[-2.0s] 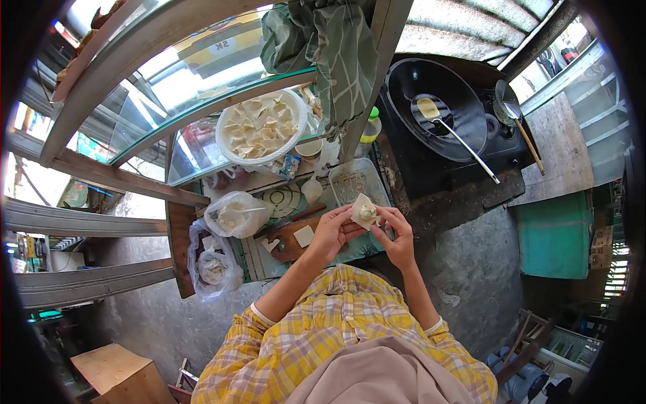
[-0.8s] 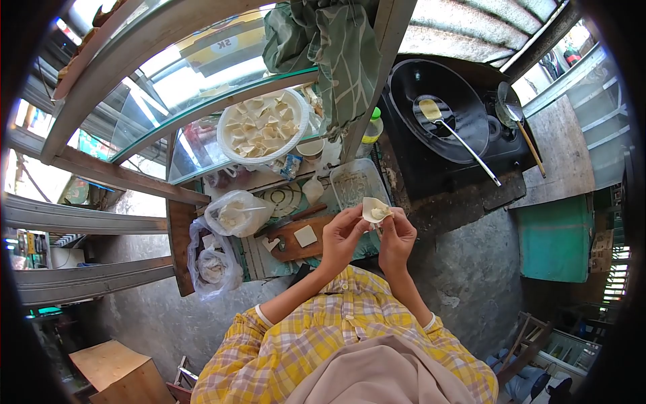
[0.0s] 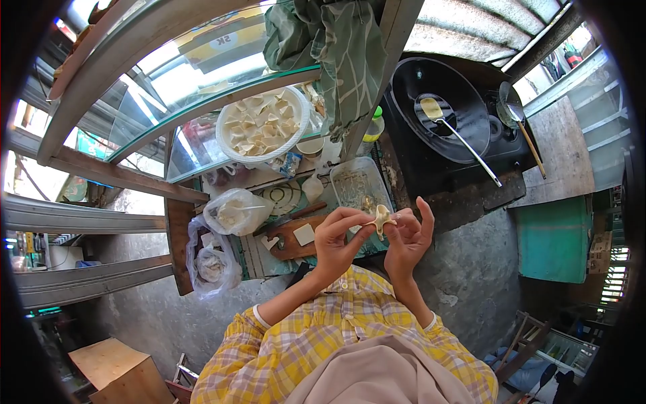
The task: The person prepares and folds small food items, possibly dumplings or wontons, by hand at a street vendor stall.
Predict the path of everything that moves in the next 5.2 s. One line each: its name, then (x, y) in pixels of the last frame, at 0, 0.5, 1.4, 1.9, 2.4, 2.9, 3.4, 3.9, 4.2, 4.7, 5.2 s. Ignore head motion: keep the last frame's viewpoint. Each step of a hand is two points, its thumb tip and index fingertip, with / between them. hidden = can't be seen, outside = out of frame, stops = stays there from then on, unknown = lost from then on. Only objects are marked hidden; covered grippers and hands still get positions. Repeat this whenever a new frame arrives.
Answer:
filled wonton wrapper: (382, 219) (380, 222) (320, 226) (277, 153) hidden hidden hidden hidden hidden hidden hidden
square wonton wrapper: hidden hidden hidden hidden hidden hidden hidden hidden (306, 234) (344, 244) (353, 251)
small gold spoon: (367, 204) (367, 204) (367, 204) (367, 204) (367, 204) (367, 204) (367, 204) (371, 216) (376, 200) (369, 220) (366, 221)
left hand: (370, 230)/(370, 218) (372, 232)/(373, 220) (316, 236)/(312, 225) (257, 204)/(254, 192) (232, 217)/(234, 209) (230, 213)/(232, 206) (258, 217)/(259, 212) (307, 246)/(300, 230) (308, 245)/(302, 232) (337, 249)/(337, 244) (346, 257)/(344, 252)
right hand: (383, 225)/(414, 198) (383, 227)/(415, 210) (326, 228)/(357, 203) (282, 156)/(295, 131) (261, 88)/(260, 73) (258, 93)/(260, 76) (286, 164)/(287, 148) (366, 234)/(373, 219) (384, 200)/(382, 199) (373, 220)/(376, 221) (375, 215)/(373, 218)

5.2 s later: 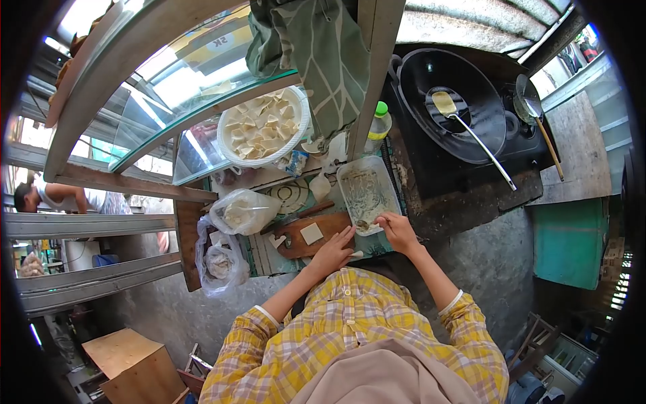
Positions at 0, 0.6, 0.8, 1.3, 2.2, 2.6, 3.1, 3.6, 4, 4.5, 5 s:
square wonton wrapper: (357, 254) (359, 255) (360, 256) (359, 259) (336, 241) (334, 242) (336, 227) (353, 207) (361, 218) (359, 224) (361, 236)
small gold spoon: (371, 223) (381, 220) (381, 216) (369, 227) (399, 218) (390, 220) (390, 215) (391, 213) (395, 217) (395, 224) (395, 233)
left hand: (351, 259)/(349, 254) (353, 260)/(350, 256) (354, 260)/(350, 257) (354, 262)/(350, 258) (354, 245)/(353, 234) (333, 226)/(340, 230) (333, 226)/(335, 224) (346, 213)/(356, 206) (351, 224)/(364, 215) (339, 224)/(355, 221) (341, 227)/(359, 228)
right hand: (379, 218)/(378, 220) (411, 199)/(399, 213) (401, 203)/(393, 213) (376, 218)/(377, 222) (439, 220)/(422, 222) (434, 220)/(416, 224) (435, 219)/(416, 220) (448, 226)/(430, 227) (437, 229)/(432, 235) (436, 232)/(431, 242) (443, 233)/(438, 245)

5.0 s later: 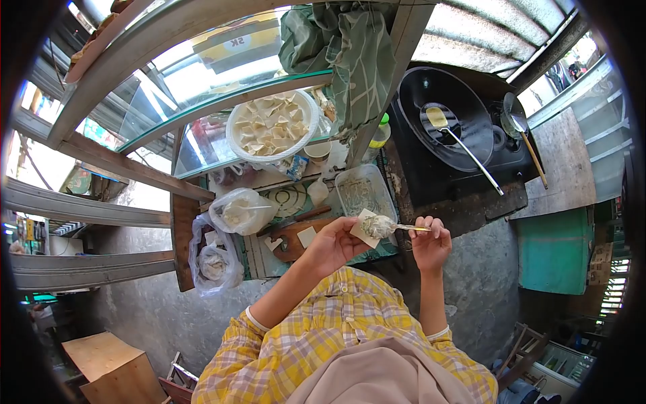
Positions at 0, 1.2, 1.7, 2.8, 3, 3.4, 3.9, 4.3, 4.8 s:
square wonton wrapper: (368, 228) (328, 211) (356, 219) (366, 219) (367, 221) (370, 216) (368, 218) (368, 221) (371, 232)
small gold spoon: (399, 227) (385, 215) hidden hidden hidden hidden (353, 202) stops
left hand: (350, 219)/(366, 222) (313, 209)/(325, 206) (343, 216)/(353, 211) (355, 230)/(367, 217) (354, 231)/(368, 222) (359, 230)/(359, 210) (357, 225)/(358, 211) (362, 233)/(359, 220) (366, 242)/(364, 229)
right hand: (441, 227)/(437, 239) (404, 230)/(399, 226) (363, 234)/(361, 220) (369, 228)/(385, 202) (372, 227)/(391, 201) (375, 221)/(400, 196) (368, 223)/(407, 193) (369, 230)/(418, 194) (371, 238)/(424, 199)

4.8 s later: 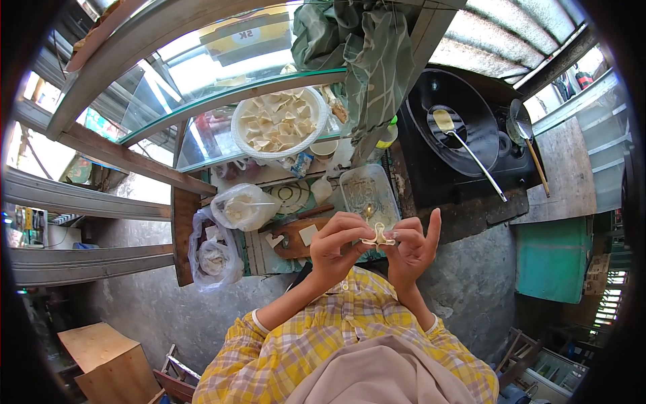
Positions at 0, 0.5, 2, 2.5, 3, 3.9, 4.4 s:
square wonton wrapper: (378, 236) (372, 236) (346, 229) (355, 209) (354, 198) (313, 199) (292, 132)
left hand: (374, 246)/(373, 232) (363, 244)/(364, 233) (339, 234)/(335, 223) (344, 216)/(341, 203) (311, 206)/(316, 202) (303, 225)/(309, 233) (253, 234)/(266, 242)
right hand: (378, 242)/(434, 205) (377, 241)/(425, 198) (349, 233)/(387, 196) (360, 212)/(391, 174) (360, 204)/(387, 171) (321, 205)/(338, 171) (293, 133)/(302, 106)

